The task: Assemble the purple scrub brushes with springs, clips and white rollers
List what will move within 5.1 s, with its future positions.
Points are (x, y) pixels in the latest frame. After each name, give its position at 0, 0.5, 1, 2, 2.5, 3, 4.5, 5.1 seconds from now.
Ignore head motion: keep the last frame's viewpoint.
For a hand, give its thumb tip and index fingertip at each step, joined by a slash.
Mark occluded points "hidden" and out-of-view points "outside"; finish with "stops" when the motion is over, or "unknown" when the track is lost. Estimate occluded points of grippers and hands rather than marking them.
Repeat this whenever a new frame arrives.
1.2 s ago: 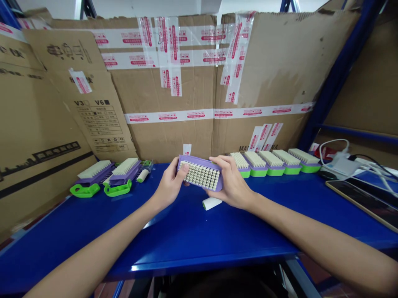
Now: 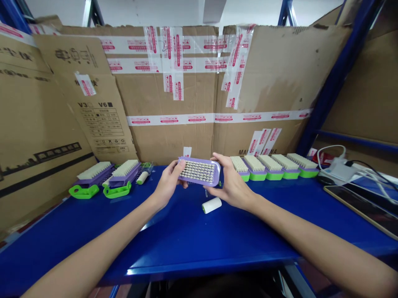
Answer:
left hand: (186, 160)/(188, 167) (185, 159)/(187, 165) (186, 161)/(187, 166) (186, 164)/(188, 164) (185, 163)/(187, 163) (186, 163)/(187, 161) (196, 171)/(188, 162) (198, 176)/(187, 163)
right hand: (207, 185)/(213, 154) (208, 187)/(213, 153) (209, 187)/(209, 159) (209, 189)/(208, 162) (209, 189)/(208, 162) (210, 187)/(208, 162) (213, 187)/(205, 164) (214, 186)/(204, 165)

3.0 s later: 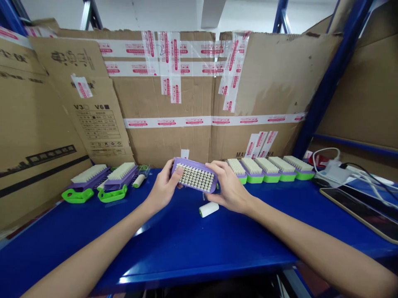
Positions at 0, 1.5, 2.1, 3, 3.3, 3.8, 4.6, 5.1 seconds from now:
left hand: (183, 166)/(185, 163) (193, 174)/(185, 165) (195, 179)/(185, 166) (194, 178)/(184, 166) (193, 178)/(185, 165) (185, 167)/(185, 167) (180, 161)/(184, 164) (185, 169)/(184, 164)
right hand: (207, 190)/(205, 165) (210, 189)/(202, 167) (212, 189)/(201, 168) (210, 189)/(201, 168) (210, 188)/(202, 165) (207, 190)/(202, 168) (205, 190)/(198, 169) (204, 192)/(197, 171)

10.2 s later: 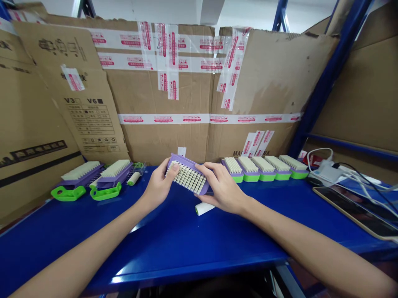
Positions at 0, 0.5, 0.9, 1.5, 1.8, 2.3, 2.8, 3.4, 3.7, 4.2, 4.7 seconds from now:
purple scrub brush: (188, 175) (186, 173) (185, 174) (186, 174) (185, 174) (185, 174) (183, 171) stops
left hand: (178, 163)/(182, 160) (177, 161)/(180, 159) (179, 162)/(180, 160) (179, 161)/(180, 161) (180, 161)/(181, 160) (180, 162)/(180, 160) (176, 160)/(173, 154) (178, 164)/(169, 151) (175, 158)/(163, 146) (171, 158)/(186, 155) (178, 173)/(187, 163)
right hand: (197, 193)/(195, 164) (196, 193)/(192, 164) (197, 193)/(191, 164) (196, 195)/(200, 157) (196, 194)/(200, 157) (197, 194)/(199, 158) (196, 189)/(196, 159) (196, 186)/(196, 163) (195, 188)/(196, 163) (194, 192)/(198, 165) (193, 194)/(198, 170)

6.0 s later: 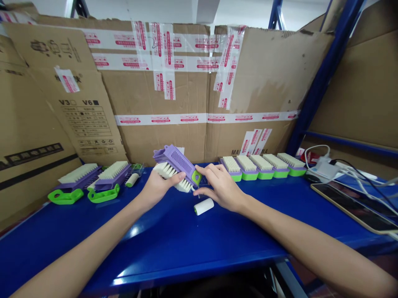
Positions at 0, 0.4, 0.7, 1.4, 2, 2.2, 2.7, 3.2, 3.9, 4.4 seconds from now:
purple scrub brush: (177, 168) (178, 168) (177, 169) (176, 168) (163, 159) (164, 159) (166, 160) (167, 159) (168, 161) (169, 162)
left hand: (187, 172)/(183, 168) (187, 172)/(184, 169) (187, 173)/(184, 169) (186, 173)/(182, 170) (161, 153)/(164, 153) (160, 153)/(164, 152) (165, 155)/(168, 155) (168, 157)/(169, 153) (167, 156)/(170, 156) (169, 157)/(172, 157)
right hand: (193, 196)/(194, 169) (193, 194)/(194, 169) (194, 194)/(193, 170) (199, 185)/(193, 171) (196, 189)/(193, 181) (196, 192)/(194, 185) (195, 198)/(195, 188) (194, 199)/(191, 185) (194, 201)/(198, 199) (192, 204)/(199, 203)

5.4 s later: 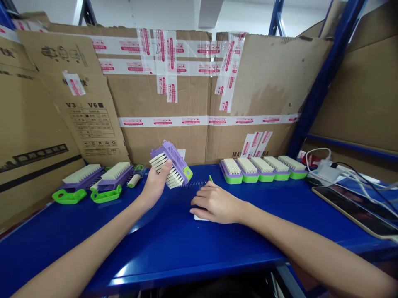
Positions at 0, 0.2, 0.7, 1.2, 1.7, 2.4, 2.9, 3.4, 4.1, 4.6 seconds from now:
purple scrub brush: (171, 164) (171, 164) (171, 164) (179, 169) (174, 168) (172, 168) (173, 169) (177, 174) (181, 177) (182, 178)
white roller: (203, 216) (204, 216) (204, 216) (204, 215) (202, 212) (204, 200) stops
metal coil spring: (193, 184) (193, 184) (193, 184) (193, 184) (193, 184) (193, 184) (191, 183) (195, 179) (198, 177) (201, 175)
left hand: (171, 159)/(174, 160) (172, 158)/(174, 159) (173, 158)/(174, 160) (189, 178)/(175, 160) (184, 170)/(169, 159) (182, 169)/(167, 160) (183, 169)/(169, 160) stops
right hand: (190, 212)/(196, 208) (190, 212)/(197, 208) (191, 213)/(199, 209) (192, 211)/(200, 208) (191, 212)/(198, 205) (198, 188)/(199, 184) (199, 187)/(202, 188) (199, 186)/(202, 186) (200, 185)/(203, 184) (201, 182)/(207, 186)

